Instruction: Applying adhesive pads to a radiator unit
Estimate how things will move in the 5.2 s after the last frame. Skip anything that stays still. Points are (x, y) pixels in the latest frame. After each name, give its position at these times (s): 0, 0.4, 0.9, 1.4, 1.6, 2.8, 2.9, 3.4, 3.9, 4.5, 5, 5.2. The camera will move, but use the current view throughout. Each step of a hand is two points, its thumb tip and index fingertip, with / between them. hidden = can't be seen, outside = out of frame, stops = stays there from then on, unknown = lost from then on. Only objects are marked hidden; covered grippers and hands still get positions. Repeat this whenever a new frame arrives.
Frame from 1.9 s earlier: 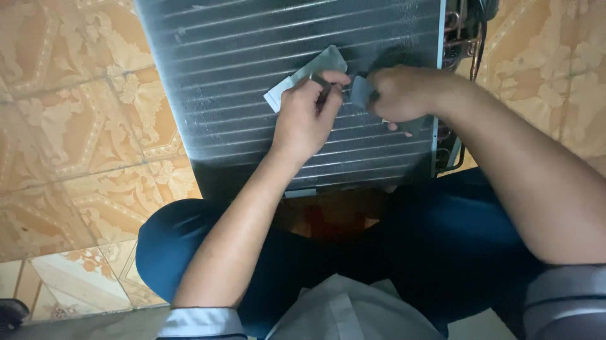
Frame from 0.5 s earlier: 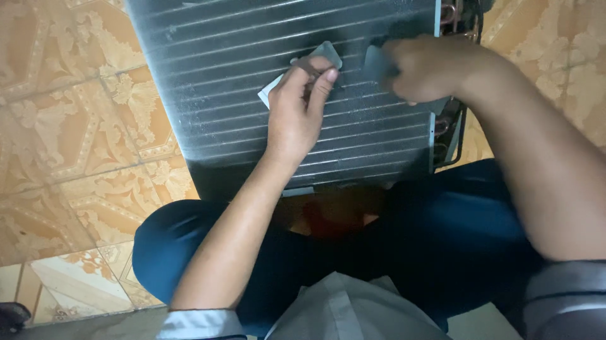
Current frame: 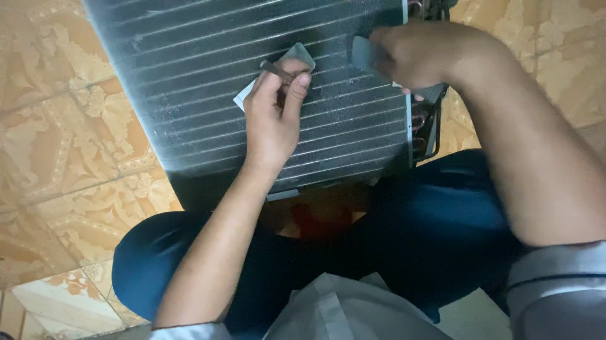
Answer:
flat metal fin comb with taped handle: (388, 66) (372, 72) (377, 71) (372, 69) (371, 71) (368, 74) (369, 75) (367, 75) (360, 71) (357, 72) (366, 73) (366, 73)
thin metal tweezers: (283, 75) (276, 76) (307, 99) (309, 105) (310, 103) (313, 104) (315, 104) (317, 107) (321, 112) (322, 115) (315, 113) (316, 112)
left hand: (308, 79)/(309, 70) (297, 76)/(300, 59) (322, 93)/(328, 83) (320, 104)/(331, 90) (324, 100)/(331, 92) (327, 103)/(333, 92) (329, 105)/(334, 92) (328, 104)/(334, 93) (328, 112)/(340, 90) (334, 116)/(341, 96) (329, 108)/(339, 96) (330, 108)/(339, 94)
right hand: (387, 60)/(385, 64) (374, 63)/(376, 67) (391, 70)/(414, 96) (387, 68)/(405, 87) (385, 68)/(402, 79) (381, 69)/(403, 83) (385, 73)/(411, 97) (386, 71)/(405, 93) (390, 85)/(390, 83) (391, 90)/(387, 86) (381, 74)/(400, 92) (381, 71)/(404, 94)

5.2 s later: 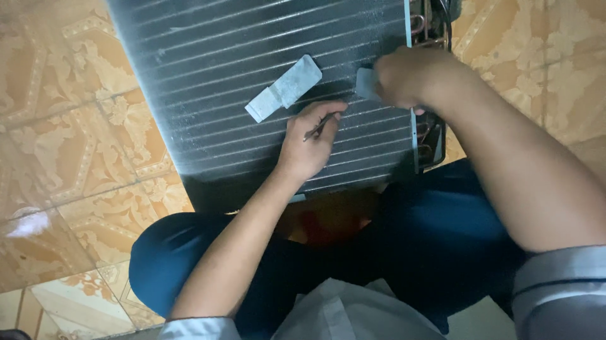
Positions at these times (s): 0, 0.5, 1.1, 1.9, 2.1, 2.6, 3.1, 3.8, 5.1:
flat metal fin comb with taped handle: (371, 87) (374, 92) (375, 97) (374, 99) (372, 97) (369, 94) (370, 43) (367, 36) (376, 83)
thin metal tweezers: (323, 124) (323, 124) (324, 127) (318, 122) (319, 122) (321, 123) (147, 115) hidden (316, 106)
left hand: (337, 120)/(345, 107) (336, 120)/(348, 110) (335, 123)/(349, 111) (332, 116)/(341, 104) (332, 122)/(343, 106) (333, 123)/(345, 109) (121, 88)/(103, 61) outside (295, 196)/(331, 114)
right hand: (386, 85)/(408, 107) (386, 95)/(396, 108) (391, 91)/(390, 103) (389, 94)/(393, 110) (387, 95)/(391, 107) (385, 94)/(390, 106) (370, 41)/(368, 34) (370, 36)/(373, 22) (374, 88)/(389, 91)

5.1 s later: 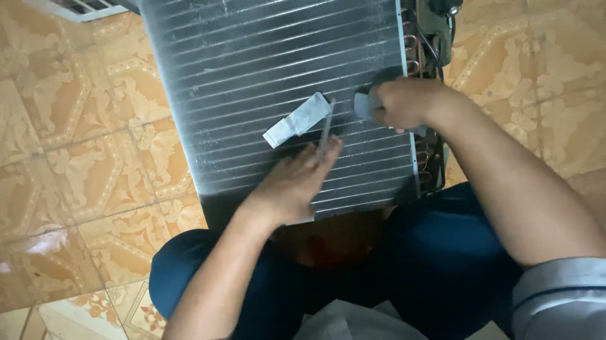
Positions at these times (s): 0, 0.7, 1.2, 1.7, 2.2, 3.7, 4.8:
thin metal tweezers: (326, 130) (360, 158) (356, 149) (354, 150) (356, 152) (349, 157) (345, 155)
left hand: (304, 210)/(339, 137) (356, 212)/(374, 187) (352, 190)/(367, 188) (350, 190)/(366, 177) (353, 194)/(352, 149) (349, 185)/(353, 144) (346, 181)/(352, 140)
right hand: (376, 117)/(390, 120) (393, 119)/(407, 137) (398, 127)/(410, 138) (397, 123)/(408, 137) (392, 122)/(398, 136) (391, 125)/(392, 135) (396, 134)/(407, 145)

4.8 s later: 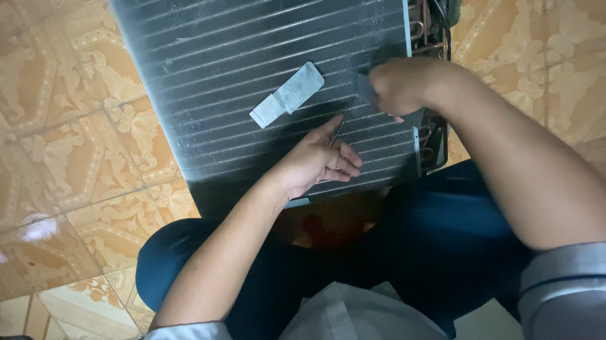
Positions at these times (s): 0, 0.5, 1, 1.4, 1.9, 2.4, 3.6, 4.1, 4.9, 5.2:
flat metal fin comb with taped handle: (372, 94) (372, 97) (367, 99) (367, 98) (375, 93) (376, 95) (355, 107) (363, 101) stops
thin metal tweezers: (336, 134) (335, 134) (334, 133) (334, 134) (337, 127) (337, 130) (317, 138) (328, 134) stops
right hand: (392, 109)/(403, 120) (393, 109)/(404, 120) (384, 107)/(397, 118) (390, 113)/(398, 117) (400, 110)/(405, 118) (393, 109)/(404, 122) (386, 92)/(393, 112) (386, 96)/(389, 112) (385, 99)/(393, 113) (389, 102)/(398, 119)

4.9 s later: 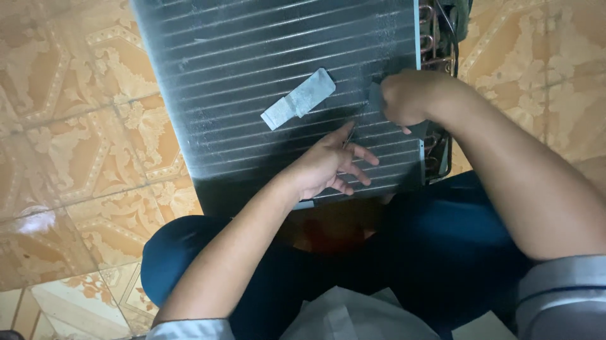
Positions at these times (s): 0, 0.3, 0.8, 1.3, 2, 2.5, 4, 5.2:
flat metal fin comb with taped handle: (382, 105) (384, 103) (383, 103) (386, 99) (353, 88) (353, 88) (353, 88) (359, 72)
left hand: (350, 157)/(353, 125) (350, 156)/(354, 123) (351, 151)/(350, 121) (353, 155)/(352, 117) (329, 130)/(318, 75) (157, 37)/outside (186, 86)/(164, 100) (306, 72)/(284, 44)
right hand: (398, 107)/(404, 120) (402, 109)/(409, 126) (398, 111)/(411, 125) (393, 99)/(409, 103) (378, 58)/(389, 12) outside (409, 13)/outside (364, 54)/(394, 38)

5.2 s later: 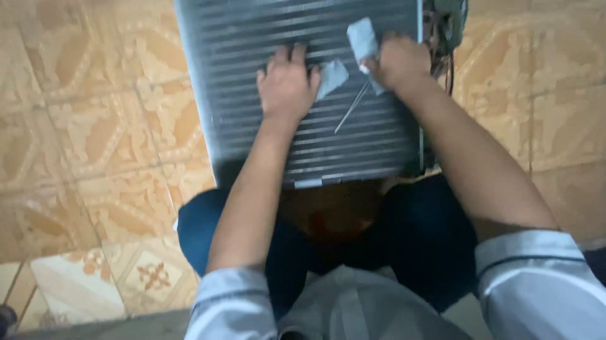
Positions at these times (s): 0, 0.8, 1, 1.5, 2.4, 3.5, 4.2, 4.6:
flat metal fin comb with taped handle: (367, 55) (348, 61) (359, 61) (330, 59) (372, 35) (389, 62) stops
thin metal tweezers: (352, 107) (352, 107) (352, 107) (352, 107) (325, 104) (343, 115) (337, 113) (344, 113)
left hand: (316, 70)/(298, 46) (335, 126)/(334, 120) (323, 143)/(322, 119) (181, 164)/(146, 148) (315, 115)/(311, 110) (332, 140)/(335, 135) (323, 128)/(319, 123) (336, 129)/(328, 122)
right hand: (366, 61)/(392, 49) (409, 77)/(409, 66) (406, 75)/(416, 59) (388, 65)/(402, 61) (397, 89)/(399, 65) (399, 107)/(390, 92) (401, 106)/(392, 93) (402, 102)/(395, 88)

